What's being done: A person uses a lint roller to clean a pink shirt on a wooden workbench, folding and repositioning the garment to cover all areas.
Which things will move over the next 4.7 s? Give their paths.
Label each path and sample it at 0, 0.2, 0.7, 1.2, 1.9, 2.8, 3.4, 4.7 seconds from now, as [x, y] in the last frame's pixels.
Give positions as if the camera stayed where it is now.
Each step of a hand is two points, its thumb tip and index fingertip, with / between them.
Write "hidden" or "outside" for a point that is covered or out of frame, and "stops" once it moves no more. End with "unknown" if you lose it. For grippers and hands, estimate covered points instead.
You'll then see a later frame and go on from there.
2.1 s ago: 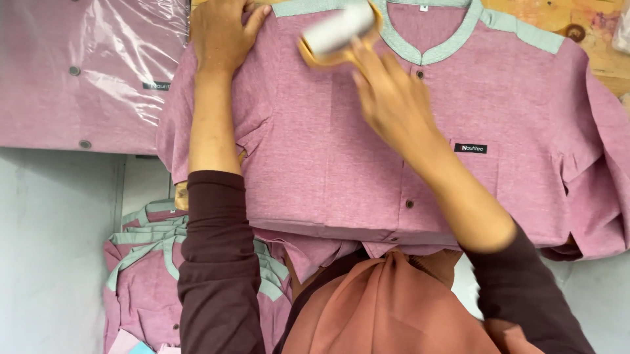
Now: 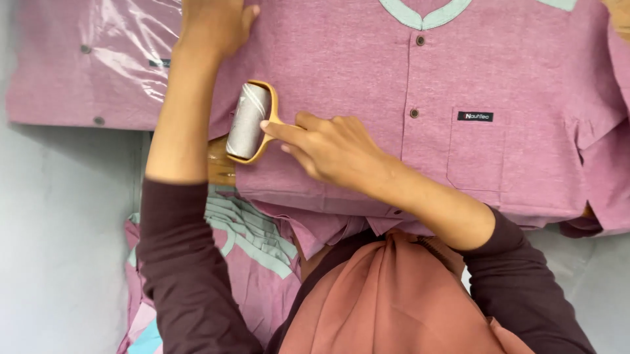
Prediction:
lint roller with yellow handle: [256, 123] [326, 139] [251, 125] [391, 157] [392, 128] outside [500, 145] outside
right hand: [292, 149]/[274, 125] [366, 164]/[341, 139] [288, 143]/[267, 128] [435, 177]/[401, 159] [424, 160]/[404, 129] [350, 38]/[344, 8] [524, 189]/[514, 153] [536, 3]/outside

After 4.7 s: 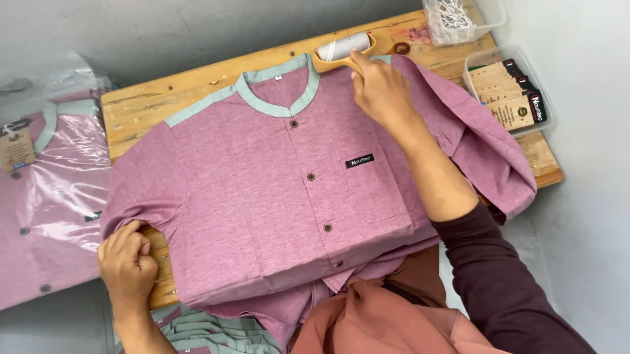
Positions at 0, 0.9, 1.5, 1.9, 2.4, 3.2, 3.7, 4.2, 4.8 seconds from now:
lint roller with yellow handle: [345, 51] [371, 57] [454, 178] [440, 164] [342, 164] [344, 203] [472, 176] [337, 149] [329, 101]
left hand: [134, 251]/[144, 254] [131, 251]/[141, 257] [132, 255]/[143, 255] [133, 256]/[141, 258] [138, 246]/[146, 231] [150, 232]/[145, 226] [156, 230]/[143, 223] [153, 232]/[146, 223] [150, 232]/[149, 223]
right hand: [358, 77]/[354, 55] [380, 85]/[379, 59] [480, 211]/[468, 185] [470, 199]/[458, 172] [377, 190]/[362, 168] [380, 206]/[364, 197] [512, 190]/[492, 172] [366, 157]/[353, 144] [351, 119]/[343, 103]

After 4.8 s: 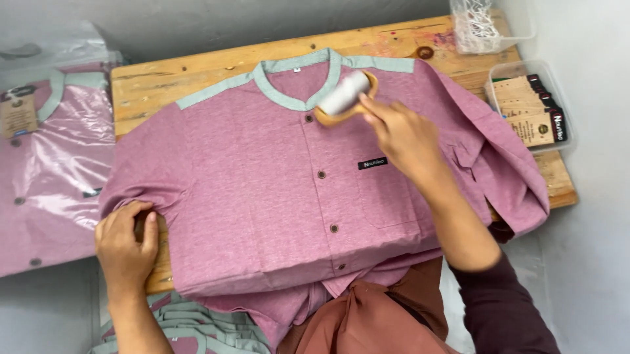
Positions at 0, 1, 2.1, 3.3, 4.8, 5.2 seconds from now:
lint roller with yellow handle: [348, 98] [374, 80] [438, 206] [182, 197] [389, 83] [417, 124]
pink shirt with grey collar: [321, 174] [321, 174] [321, 173] [329, 164] [325, 173] [322, 176]
left hand: [151, 216]/[150, 206] [149, 215]/[152, 206] [186, 289]/[194, 291] [185, 277]/[192, 289] [180, 283]/[188, 298] [180, 285]/[185, 299]
right hand: [369, 119]/[362, 101] [391, 99]/[385, 79] [488, 219]/[467, 203] [221, 203]/[205, 199] [408, 103]/[401, 83] [434, 157]/[427, 131]

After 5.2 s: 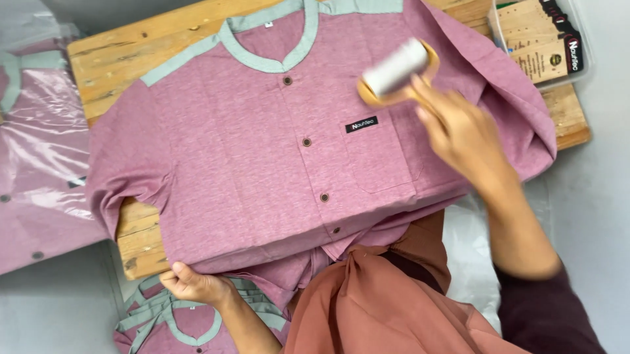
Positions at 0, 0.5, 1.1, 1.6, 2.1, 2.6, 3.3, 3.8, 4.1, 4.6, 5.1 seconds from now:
lint roller with yellow handle: [400, 74] [469, 162] [342, 96] [374, 176] [519, 134] [553, 25] stops
pink shirt with grey collar: [307, 143] [299, 144] [300, 140] [297, 141] [292, 146] [291, 144] [314, 159] [287, 110] [287, 101] [291, 113] [291, 113]
left hand: [175, 265]/[183, 278] [171, 266]/[181, 280] [172, 263]/[182, 276] [170, 263]/[180, 275] [167, 267]/[180, 280] [174, 271]/[183, 276] [125, 260]/[134, 266] [70, 57]/[73, 66] [105, 64]/[107, 66] [111, 64]/[109, 69] [110, 62]/[107, 64]
right hand: [422, 111]/[413, 81] [502, 203]/[485, 173] [375, 120]/[355, 102] [417, 180]/[393, 177] [564, 154]/[548, 129] [576, 97]/[571, 82] [529, 141]/[540, 145] outside outside outside [408, 89]/[417, 46]

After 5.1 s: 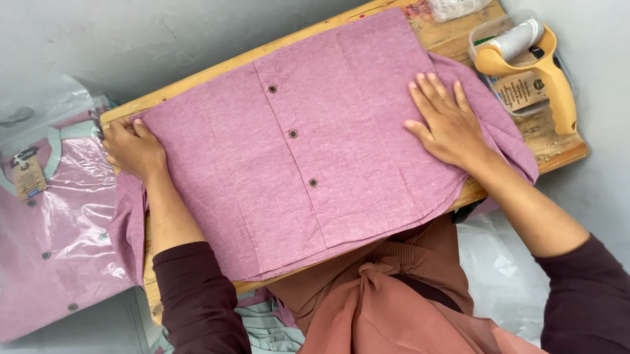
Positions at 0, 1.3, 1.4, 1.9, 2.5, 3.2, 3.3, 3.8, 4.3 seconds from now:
lint roller with yellow handle: [526, 59] [355, 139] [323, 106] [341, 130] [330, 33] [399, 71] [381, 33] [483, 176] [345, 149]
left hand: [135, 123]/[132, 124] [149, 150]/[141, 137] [149, 150]/[142, 138] [150, 150]/[141, 138] [149, 151]/[144, 138] stops
right hand: [402, 122]/[405, 83] [388, 163]/[375, 132] [349, 131]/[335, 103] [371, 166]/[353, 138] [347, 62]/[339, 35] [418, 100]/[408, 76] [398, 64]/[390, 38] [517, 212]/[501, 176] [384, 166]/[368, 151]

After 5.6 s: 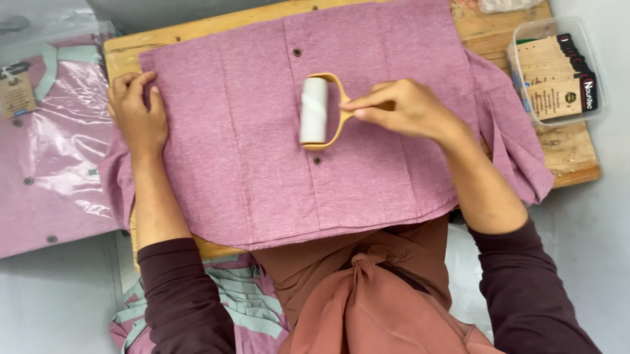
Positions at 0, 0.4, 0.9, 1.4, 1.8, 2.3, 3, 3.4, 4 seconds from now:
lint roller with yellow handle: [323, 111] [445, 94] [341, 54] [333, 32] [421, 75] [363, 20] [146, 62] [292, 53] [191, 104]
left hand: [153, 90]/[153, 75] [154, 90]/[154, 76] [154, 90]/[154, 74] [155, 90]/[155, 75] [156, 91]/[156, 73] [155, 90]/[155, 75] [105, 89]/[102, 70] [119, 84]/[119, 70] [94, 84]/[105, 70]
right hand: [363, 116]/[349, 107] [483, 92]/[464, 82] [371, 62]/[359, 54] [360, 32]/[351, 27] [454, 90]/[444, 72] [393, 29]/[382, 18] [176, 55]/[160, 54] [313, 48]/[303, 46] [221, 104]/[207, 99]

